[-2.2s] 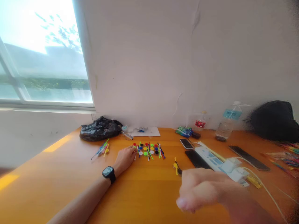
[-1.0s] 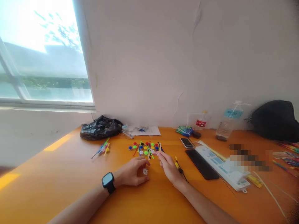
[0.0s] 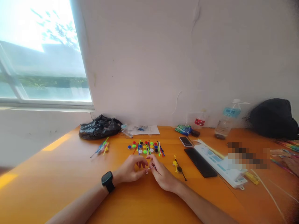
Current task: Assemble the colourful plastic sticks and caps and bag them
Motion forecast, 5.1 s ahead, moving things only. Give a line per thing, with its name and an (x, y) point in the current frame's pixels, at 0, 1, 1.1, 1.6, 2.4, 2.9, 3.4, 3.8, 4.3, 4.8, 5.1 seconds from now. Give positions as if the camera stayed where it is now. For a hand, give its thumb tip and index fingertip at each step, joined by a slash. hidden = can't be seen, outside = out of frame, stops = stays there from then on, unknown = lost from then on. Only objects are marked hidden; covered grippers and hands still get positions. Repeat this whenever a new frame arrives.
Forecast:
white plastic stick: (149, 159) (148, 166) (148, 167) (144, 172) hidden hidden hidden (177, 163) stops
white plastic cap: (147, 172) (146, 171) (146, 172) (146, 171) hidden hidden hidden hidden (176, 164) stops
blue plastic cap: (129, 147) (129, 147) (129, 147) (129, 147) (129, 147) (129, 147) (139, 150) (155, 184) (153, 180) (151, 175) (151, 171)
left hand: (148, 170)/(148, 168) (146, 175)/(146, 177) (146, 176)/(146, 178) (144, 161)/(143, 165) (133, 152)/(137, 146) (129, 149)/(131, 149) (140, 152)/(140, 153) (144, 158)/(145, 157) (138, 155)/(137, 155) (138, 154)/(136, 158) (138, 155)/(136, 158)
right hand: (150, 165)/(146, 159) (149, 169)/(146, 167) (149, 170)/(146, 167) (148, 171)/(146, 172) (163, 168)/(162, 169) (171, 164)/(170, 165) (167, 160)/(165, 160) (158, 164)/(156, 166) (149, 187)/(152, 182) (149, 181)/(149, 176) (153, 174)/(149, 172)

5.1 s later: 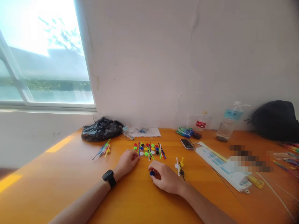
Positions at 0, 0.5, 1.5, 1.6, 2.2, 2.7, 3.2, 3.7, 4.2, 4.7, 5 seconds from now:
blue plastic cap: (152, 174) (152, 169) (151, 169) (151, 169) (152, 170) (152, 170) (152, 170) (152, 169) stops
blue plastic stick: (139, 151) (139, 148) (149, 163) (150, 163) (152, 166) (151, 167) (151, 168) (151, 168) (152, 163) stops
left hand: (139, 157)/(137, 160) (137, 152)/(137, 155) (148, 163)/(150, 161) (149, 166)/(152, 165) (150, 171)/(153, 171) (149, 172)/(150, 172) (149, 170)/(150, 173) (146, 166)/(149, 164) (142, 156)/(143, 156) (149, 164)/(152, 167) (148, 163)/(152, 165)
right hand: (154, 176)/(150, 174) (153, 171)/(150, 168) (154, 164)/(151, 165) (155, 165)/(151, 165) (155, 166)/(153, 165) (156, 166)/(154, 168) (156, 166)/(154, 168) (154, 170)/(151, 170) (156, 163)/(153, 164) (152, 163)/(154, 163) (152, 163)/(154, 163)

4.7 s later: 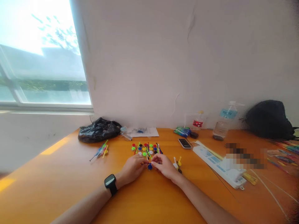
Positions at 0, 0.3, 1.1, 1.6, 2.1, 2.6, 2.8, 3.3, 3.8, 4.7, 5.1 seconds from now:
blue plastic stick: (150, 161) (150, 162) (150, 166) (149, 168) (150, 166) (168, 159) hidden hidden hidden hidden hidden
green plastic cap: (133, 149) (133, 149) (133, 149) (133, 149) hidden hidden hidden (130, 155) hidden hidden hidden
red plastic stick: (135, 152) (135, 152) (135, 152) (135, 152) hidden hidden hidden hidden (134, 152) (126, 152) (122, 153)
left hand: (147, 164)/(150, 166) (146, 163)/(150, 165) (145, 169)/(149, 172) (147, 171)/(149, 171) (135, 154)/(138, 150) (134, 154)/(139, 152) (134, 154)/(138, 153) (132, 152)/(133, 150) (131, 152)/(135, 152) (135, 155)/(136, 158) (133, 156)/(134, 159)
right hand: (150, 163)/(152, 163) (151, 163)/(152, 163) (152, 167)/(152, 166) (152, 166)/(150, 167) (154, 167)/(153, 169) (169, 165)/(167, 159) (173, 162)/(170, 155) (164, 156)/(164, 155) (158, 159)/(162, 160) (156, 161)/(160, 163) (156, 162)/(158, 161)

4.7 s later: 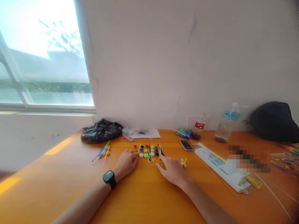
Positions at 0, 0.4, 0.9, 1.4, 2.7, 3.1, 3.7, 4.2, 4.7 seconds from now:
green plastic stick: (139, 149) (137, 151) (135, 154) (152, 160) (147, 168) (147, 169) (147, 170) (150, 171) (151, 170)
left hand: (136, 157)/(138, 159) (135, 157)/(135, 160) (130, 157)/(133, 157) (149, 161)/(148, 162) (152, 172)/(153, 166) (151, 171)/(151, 170) (150, 172)/(150, 171) (149, 174)/(148, 176) (148, 174)/(147, 174)
right hand: (158, 163)/(162, 165) (158, 164)/(160, 163) (154, 168)/(157, 168) (149, 165)/(145, 161) (152, 168)/(149, 168) (151, 169)/(150, 171) (153, 170)/(151, 172) (156, 172)/(154, 175) (154, 167)/(155, 171)

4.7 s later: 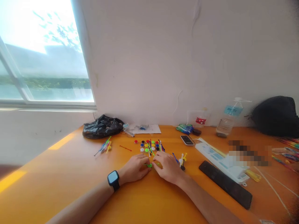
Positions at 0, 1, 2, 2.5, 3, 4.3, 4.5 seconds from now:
green plastic cap: (149, 166) (155, 172) (168, 164) (174, 162) (176, 163) (180, 153) (180, 153)
green plastic stick: (151, 164) (155, 172) (167, 163) (174, 161) (177, 164) (181, 154) (181, 154)
red plastic stick: (126, 148) (126, 148) (130, 149) (132, 149) hidden (153, 158) (151, 158)
red plastic cap: (136, 142) (136, 142) (136, 142) (136, 142) (136, 142) (153, 159) (155, 163)
black stick with cap: (183, 168) (172, 180) (172, 179) (172, 179) (178, 171) (180, 157) (180, 157)
yellow stick with cap: (185, 159) hidden hidden hidden (174, 156) (184, 155) (184, 155)
left hand: (149, 167)/(148, 167) (154, 173)/(158, 167) (127, 149)/(130, 148) (130, 148)/(129, 151) (134, 147)/(135, 140) (155, 161)/(156, 160) (157, 165)/(157, 164)
right hand: (155, 161)/(156, 164) (162, 168)/(163, 166) (169, 164)/(166, 163) (168, 165)/(172, 162) (175, 173)/(173, 162) (148, 167)/(143, 160) (150, 167)/(145, 163)

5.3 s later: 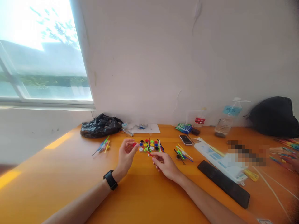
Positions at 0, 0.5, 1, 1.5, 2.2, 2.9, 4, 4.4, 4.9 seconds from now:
red plastic stick: (152, 156) (152, 154) (151, 155) (151, 158) (153, 159) (174, 149) (177, 152) stops
red plastic cap: (134, 145) (146, 155) (148, 157) (148, 159) (151, 159) (175, 149) stops
bunch of colourful capped sticks: (104, 146) (104, 146) (104, 146) (104, 146) (104, 146) (104, 146) (106, 144) (111, 150) (156, 176)
left hand: (140, 144)/(136, 144) (151, 160)/(150, 154) (151, 157)/(152, 156) (150, 156)/(151, 159) (150, 159)/(151, 159) (153, 163)/(151, 164) (114, 142)/(105, 142) (114, 149)/(114, 151) (157, 180)/(157, 179)
right hand: (151, 158)/(150, 157) (153, 155)/(151, 157) (153, 156)/(150, 157) (152, 158)/(148, 160) (153, 161)/(149, 162) (176, 148)/(176, 152) (155, 155)/(154, 157) (146, 138)/(145, 135) (146, 137)/(146, 134)

